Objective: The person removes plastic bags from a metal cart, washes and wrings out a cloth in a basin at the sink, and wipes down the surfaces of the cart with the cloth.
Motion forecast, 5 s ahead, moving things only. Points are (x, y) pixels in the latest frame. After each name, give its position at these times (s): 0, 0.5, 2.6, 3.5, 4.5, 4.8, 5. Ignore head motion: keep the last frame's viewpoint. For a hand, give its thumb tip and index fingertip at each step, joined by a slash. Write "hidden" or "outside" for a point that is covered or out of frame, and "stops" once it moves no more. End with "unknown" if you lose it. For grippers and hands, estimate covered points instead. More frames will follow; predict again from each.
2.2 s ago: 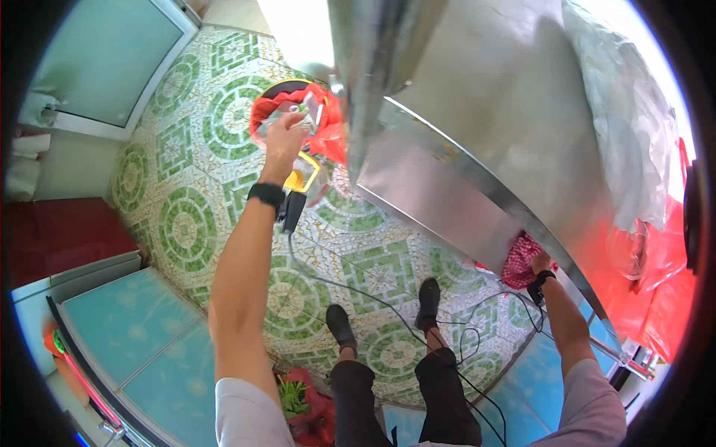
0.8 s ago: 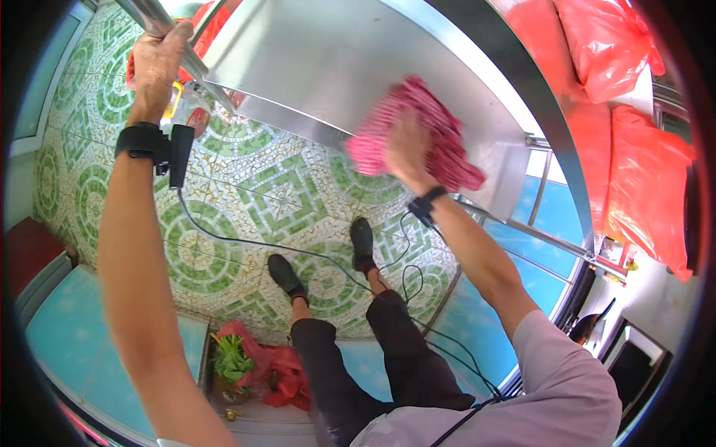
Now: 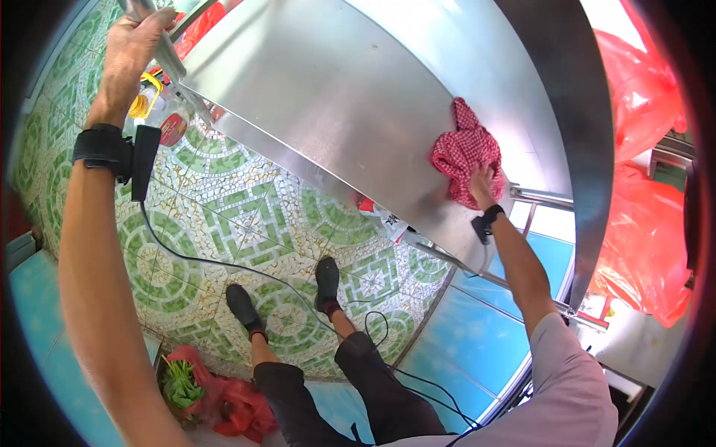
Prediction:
red checkered cloth: (465, 154) (352, 68) (469, 159) (469, 167) hidden hidden hidden
small metal fitting: hidden hidden hidden (507, 190) (453, 278) (436, 279) (437, 277)
left hand: (168, 11)/(170, 19) (168, 15)/(163, 20) (157, 27)/(147, 14) (157, 20)/(147, 10) (461, 289)/(451, 272) (442, 290)/(436, 274) (439, 288)/(434, 275)
right hand: (467, 172)/(473, 159) (362, 78)/(368, 57) (475, 170)/(486, 156) (506, 200)/(504, 198) (469, 289)/(455, 279) (485, 226)/(486, 219) (501, 243)/(504, 235)

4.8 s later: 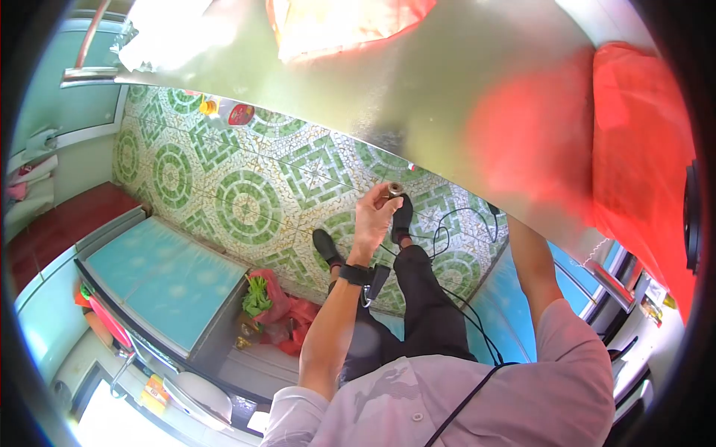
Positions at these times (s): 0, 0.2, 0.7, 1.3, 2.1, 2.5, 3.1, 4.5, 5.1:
red checkered cloth: hidden hidden (391, 176) (444, 213) (517, 285) (541, 292) (530, 310) (551, 342) (556, 319)
small metal fitting: (394, 191) (399, 190) hidden hidden hidden hidden (578, 381) (644, 251) (643, 246)
left hand: (399, 200)/(397, 187) (401, 200)/(398, 189) (449, 216)/(449, 199) (499, 347)/(504, 335) (579, 410)/(583, 396) (581, 400)/(581, 396) (588, 379)/(578, 388) (644, 259)/(646, 253) (593, 302)/(596, 299)
right hand: (483, 150)/(487, 143) (492, 166)/(498, 158) (432, 180)/(427, 169) (536, 305)/(523, 291) (575, 411)/(581, 399) (593, 392)/(593, 384) (592, 381)/(586, 379) (589, 360)/(576, 368) (604, 351)/(597, 347)

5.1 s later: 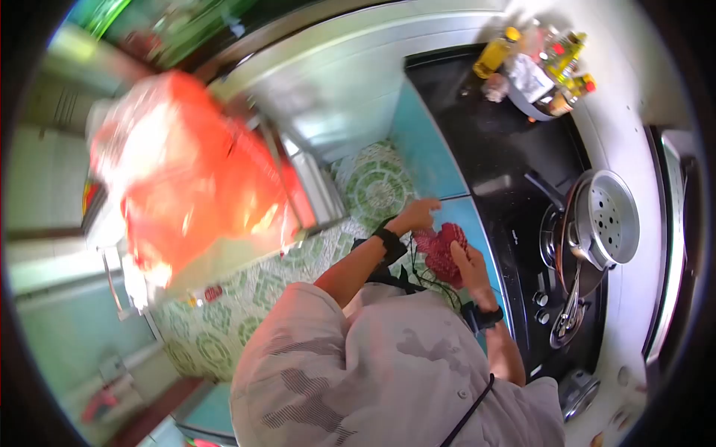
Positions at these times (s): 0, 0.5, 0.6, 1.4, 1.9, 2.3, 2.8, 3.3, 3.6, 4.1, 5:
red checkered cloth: (443, 251) (375, 281) (351, 298) (209, 280) (208, 245) (178, 277) (190, 243) (244, 205) (211, 265) (227, 263) (208, 248)
left hand: (438, 210)/(441, 203) (353, 304)/(357, 285) (338, 313)/(339, 293) (244, 336)/(248, 333) (208, 302)/(213, 297) (200, 291)/(202, 285) (199, 280)/(205, 279) stops
right hand: (455, 246)/(447, 251) (410, 251)/(402, 246) (375, 274)/(368, 274) (206, 280)/(208, 266) (198, 245)/(205, 230) (185, 283)/(178, 280) (191, 245)/(185, 241) (246, 210)/(243, 199) (216, 270)/(210, 264) (231, 267)/(224, 266) (207, 248)/(200, 243)

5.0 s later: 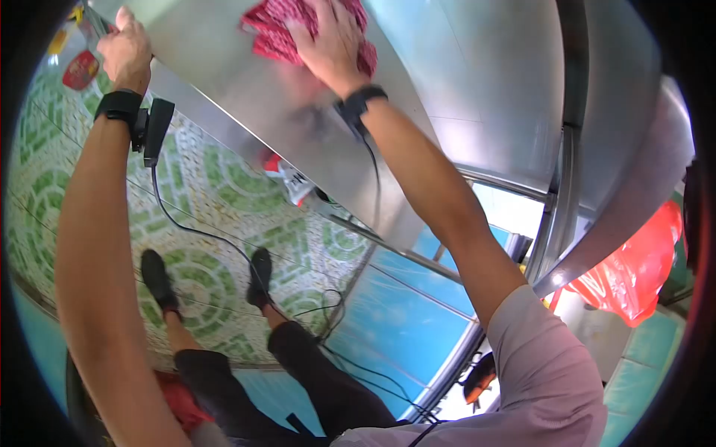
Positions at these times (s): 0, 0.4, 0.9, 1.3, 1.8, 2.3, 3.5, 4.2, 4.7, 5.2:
red checkered cloth: (304, 29) (424, 131) (423, 205) (327, 165) (393, 225) (435, 180) (388, 220) (431, 178) (431, 146) (415, 127)
left hand: (132, 11)/(123, 36) (180, 45)/(174, 62) (181, 42)/(163, 53) (187, 43)/(171, 71) (189, 38)/(170, 70) (183, 44)/(175, 60) (192, 38)/(171, 68) stops
right hand: (308, 26)/(323, 3) (420, 137)/(434, 125) (420, 201)/(434, 204) (324, 185)/(335, 157) (392, 227)/(411, 215) (435, 179)/(445, 174) (389, 225)/(404, 215) (433, 176)/(438, 176) (433, 146)/(439, 136) (422, 127)/(432, 115)

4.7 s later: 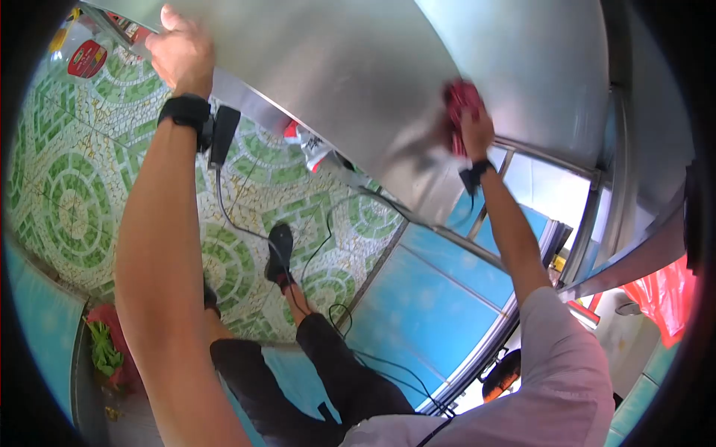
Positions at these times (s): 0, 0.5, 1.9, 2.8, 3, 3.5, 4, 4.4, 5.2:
red checkered cloth: (462, 110) (442, 87) (411, 107) (419, 104) (429, 114) (424, 73) (421, 81) (425, 89) (419, 76)
right hand: (464, 109)/(471, 100) (450, 86)/(461, 73) (451, 87)/(454, 79) (463, 109)/(463, 109) (462, 107)/(462, 112) (423, 46)/(423, 43) (438, 71)/(438, 74) (437, 71)/(437, 75) (399, 43)/(404, 41)

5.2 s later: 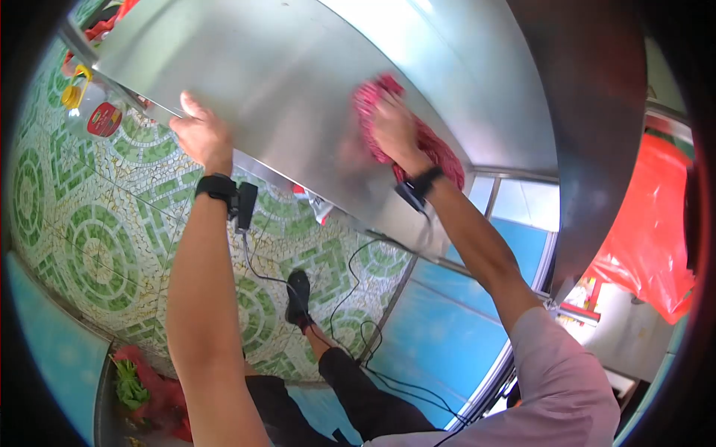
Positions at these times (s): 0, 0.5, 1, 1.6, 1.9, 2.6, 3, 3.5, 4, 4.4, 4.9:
red checkered cloth: (401, 132) (421, 156) (268, 85) (359, 89) outside (258, 14) (282, 37) (284, 45) (288, 43) (301, 52) (317, 54)
left hand: (187, 92)/(185, 118) (186, 93)/(181, 120) (183, 93)/(184, 116) (192, 98)/(195, 118) (203, 100)/(208, 120) (210, 101)/(198, 114) (206, 99)/(193, 108) (204, 98)/(197, 103) (201, 111)/(195, 119) (221, 120)/(229, 125) (219, 118)/(229, 123)
right hand: (380, 105)/(384, 101) (422, 168)/(430, 157) (288, 117)/(297, 81) (353, 91)/(380, 77) (153, 3)/outside (250, 5)/outside outside outside (274, 17)/(278, 19) (284, 4)/(289, 6) outside

